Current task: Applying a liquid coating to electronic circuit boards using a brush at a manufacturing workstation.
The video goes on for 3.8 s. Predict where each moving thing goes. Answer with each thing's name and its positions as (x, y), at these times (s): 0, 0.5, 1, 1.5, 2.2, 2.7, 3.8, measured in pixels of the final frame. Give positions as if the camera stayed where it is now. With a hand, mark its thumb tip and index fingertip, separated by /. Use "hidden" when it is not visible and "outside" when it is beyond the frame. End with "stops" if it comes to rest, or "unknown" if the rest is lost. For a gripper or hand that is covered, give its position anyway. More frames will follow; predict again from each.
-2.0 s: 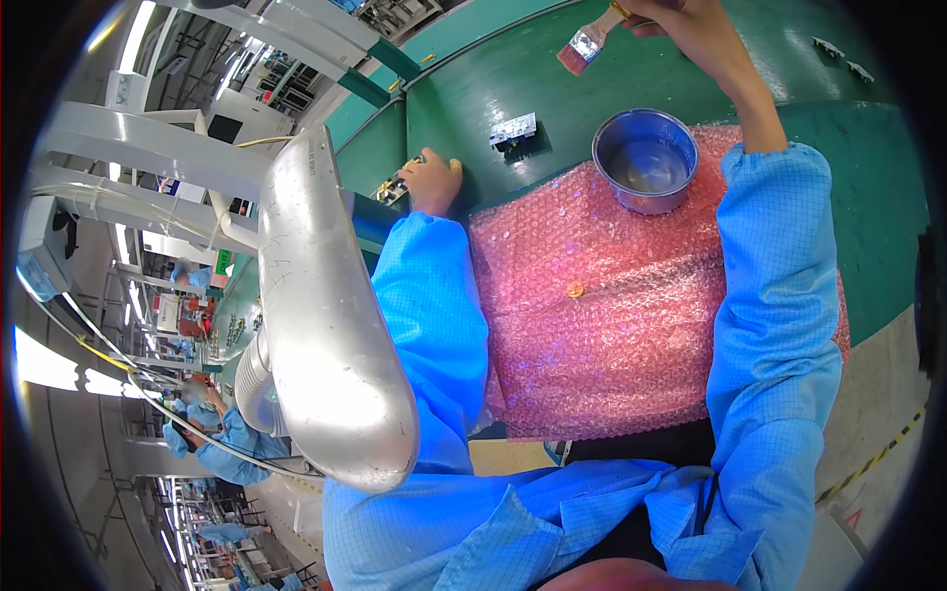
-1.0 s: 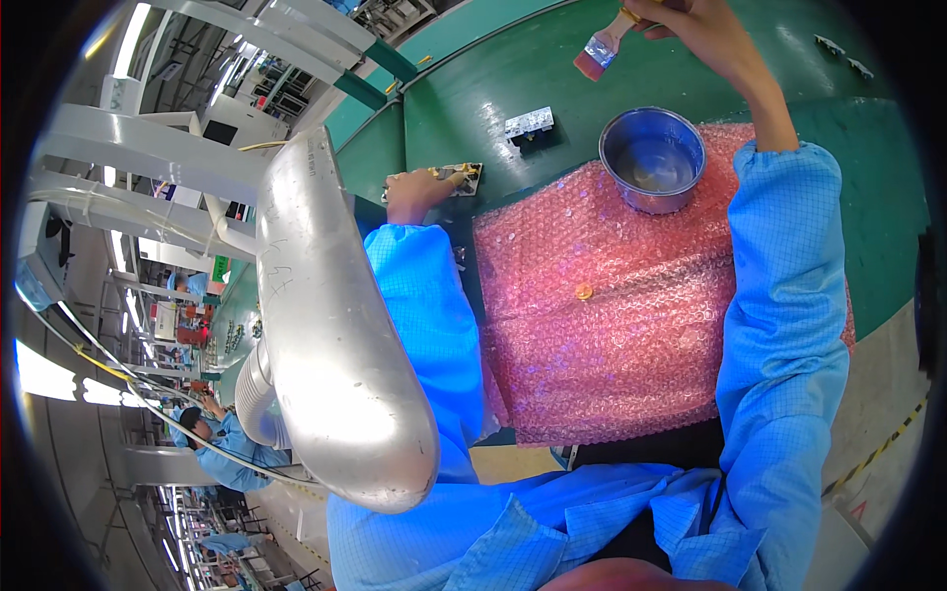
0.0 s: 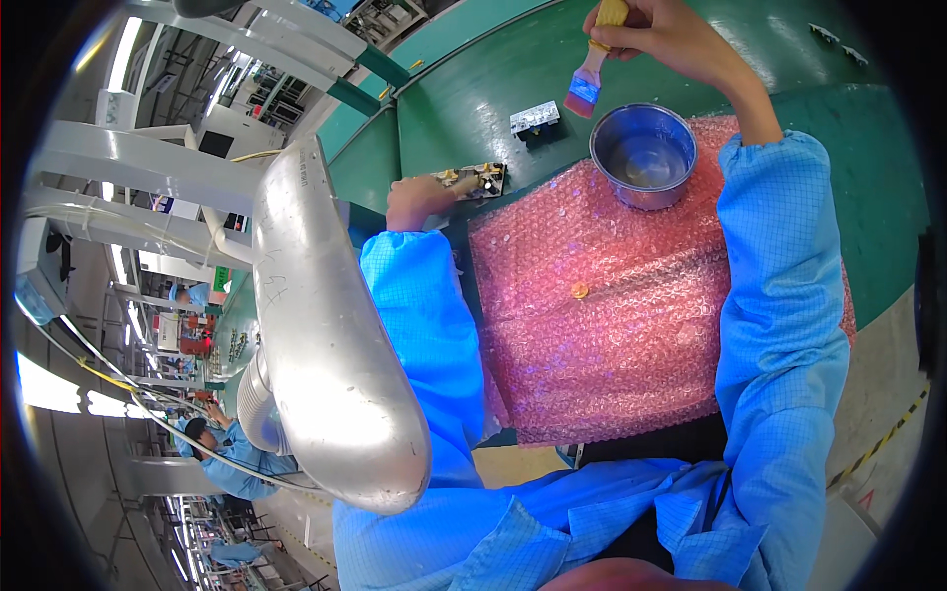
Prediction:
flat brush with yellow handle: (596, 53) (606, 53) (605, 62) (642, 95) (655, 75) (657, 60) (634, 5)
long circuit board: (456, 185) (465, 181) (470, 176) (452, 103) (450, 82) (451, 77) (466, 79)
left hand: (476, 187)/(432, 194) (487, 171)/(441, 185) (494, 170)/(441, 178) (387, 102)/(445, 123) (353, 101)/(453, 86) (363, 100)/(459, 87) (385, 106)/(474, 87)
right hand: (599, 37)/(597, 36) (606, 36)/(606, 40) (604, 45)/(604, 45) (635, 71)/(637, 74) (648, 54)/(648, 53) (662, 43)/(666, 46) outside

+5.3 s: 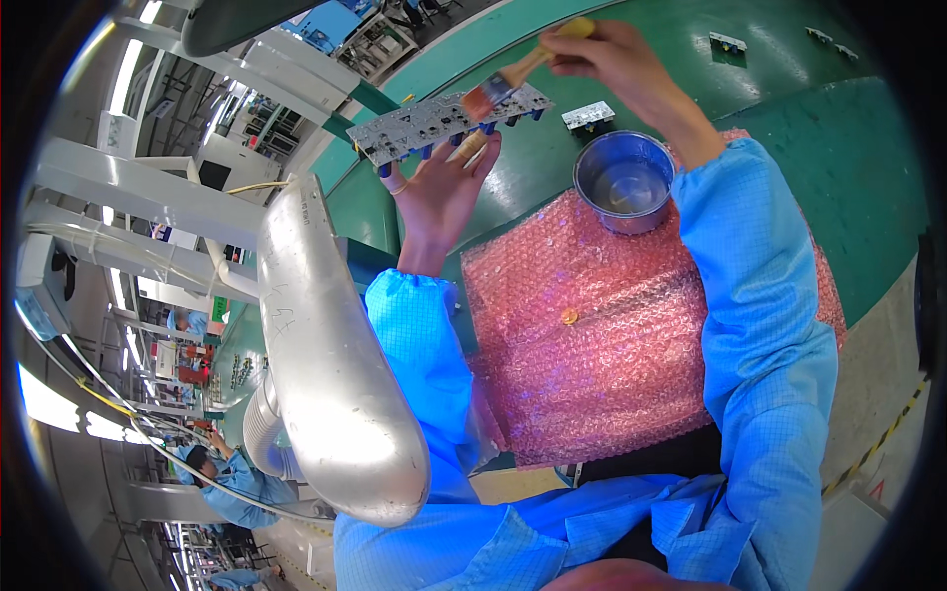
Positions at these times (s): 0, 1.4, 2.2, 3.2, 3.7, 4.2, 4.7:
flat brush with yellow handle: (521, 69) (468, 67) (583, 42) (569, 43) (535, 64) (544, 73) (517, 60)
long circuit board: (448, 118) (474, 129) (450, 117) (435, 108) stops
left hand: (378, 153)/(457, 124) (411, 145)/(481, 131) (365, 164)/(441, 111) (342, 151)/(435, 120) (351, 149)/(442, 118) stops
right hand: (553, 37)/(548, 38) (509, 35)/(492, 36) (594, 25)/(590, 28) (578, 65)/(566, 54) (553, 59)/(542, 47) (555, 75)/(538, 62) (531, 79)/(517, 64)

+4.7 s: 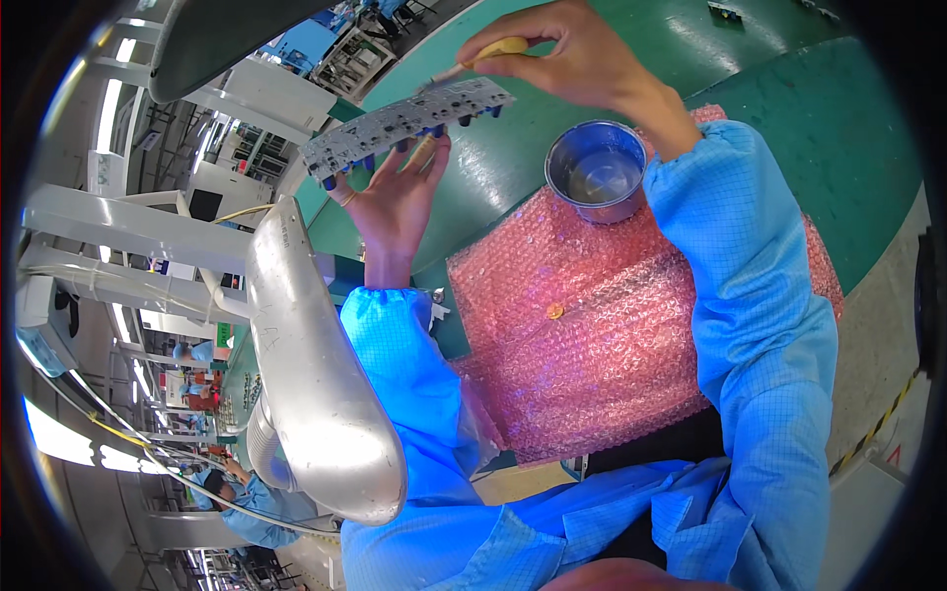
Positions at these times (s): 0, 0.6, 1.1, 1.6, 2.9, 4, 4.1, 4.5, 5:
flat brush with yellow handle: (465, 65) (447, 103) (447, 101) (429, 99) (464, 90) outside (613, 3) outside (599, 18)
long circuit board: (405, 121) (400, 130) (413, 130) (419, 131) (418, 127) (492, 116) (512, 99) (596, 69) (596, 69)
left hand: (325, 164)/(411, 130) (333, 159)/(420, 129) (347, 158)/(431, 136) (363, 155)/(439, 136) (351, 164)/(432, 129) (408, 146)/(476, 143) (427, 124)/(487, 124) (430, 180)/(423, 182) (408, 228)/(399, 231)
right hand: (480, 82)/(465, 69) (461, 98)/(442, 86) (458, 104)/(437, 88) (452, 104)/(431, 90) (481, 45)/(480, 54) outside outside outside outside

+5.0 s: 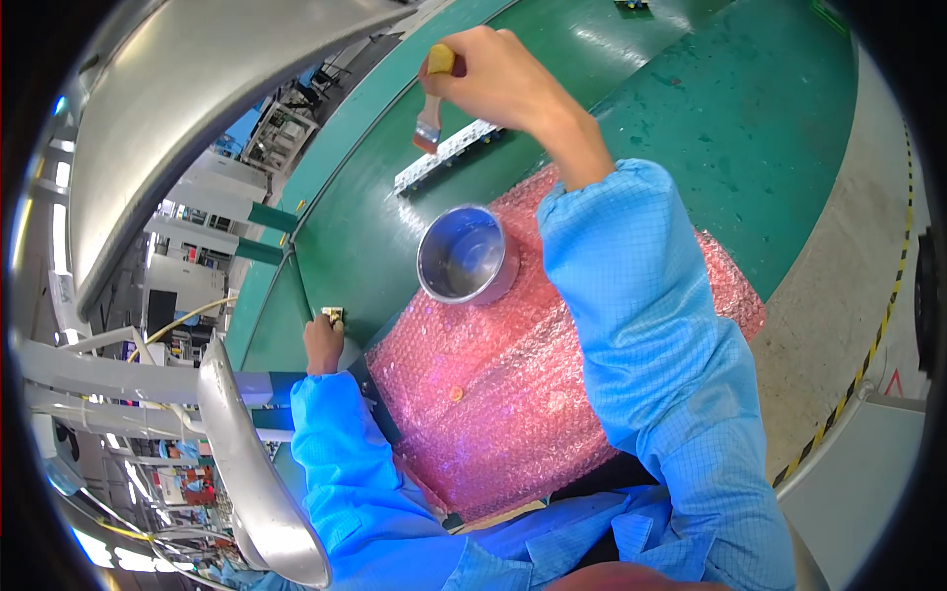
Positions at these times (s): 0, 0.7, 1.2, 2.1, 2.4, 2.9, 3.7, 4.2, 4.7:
flat brush with yellow handle: (432, 103) (446, 107) (443, 112) (439, 210) (444, 206) (425, 190) (431, 176) (310, 206) (327, 219)
small rectangular circuit board: (333, 318) (380, 285) (385, 291) (380, 277) (359, 246) (345, 236) (347, 236) (350, 237) (334, 240)
left hand: (339, 318)/(332, 322) (359, 314)/(359, 295) (370, 319)/(361, 294) (368, 306)/(356, 291) (334, 283)/(344, 268) (311, 283)/(339, 266) (311, 293)/(341, 265) (312, 298)/(340, 261) (302, 301)/(326, 258)
right hand: (435, 77)/(440, 73) (445, 81)/(454, 77) (442, 90)/(449, 83) (431, 202)/(431, 194) (435, 197)/(435, 188) (414, 178)/(420, 170) (413, 167)/(407, 156) (313, 169)/(320, 166) (330, 190)/(334, 180)

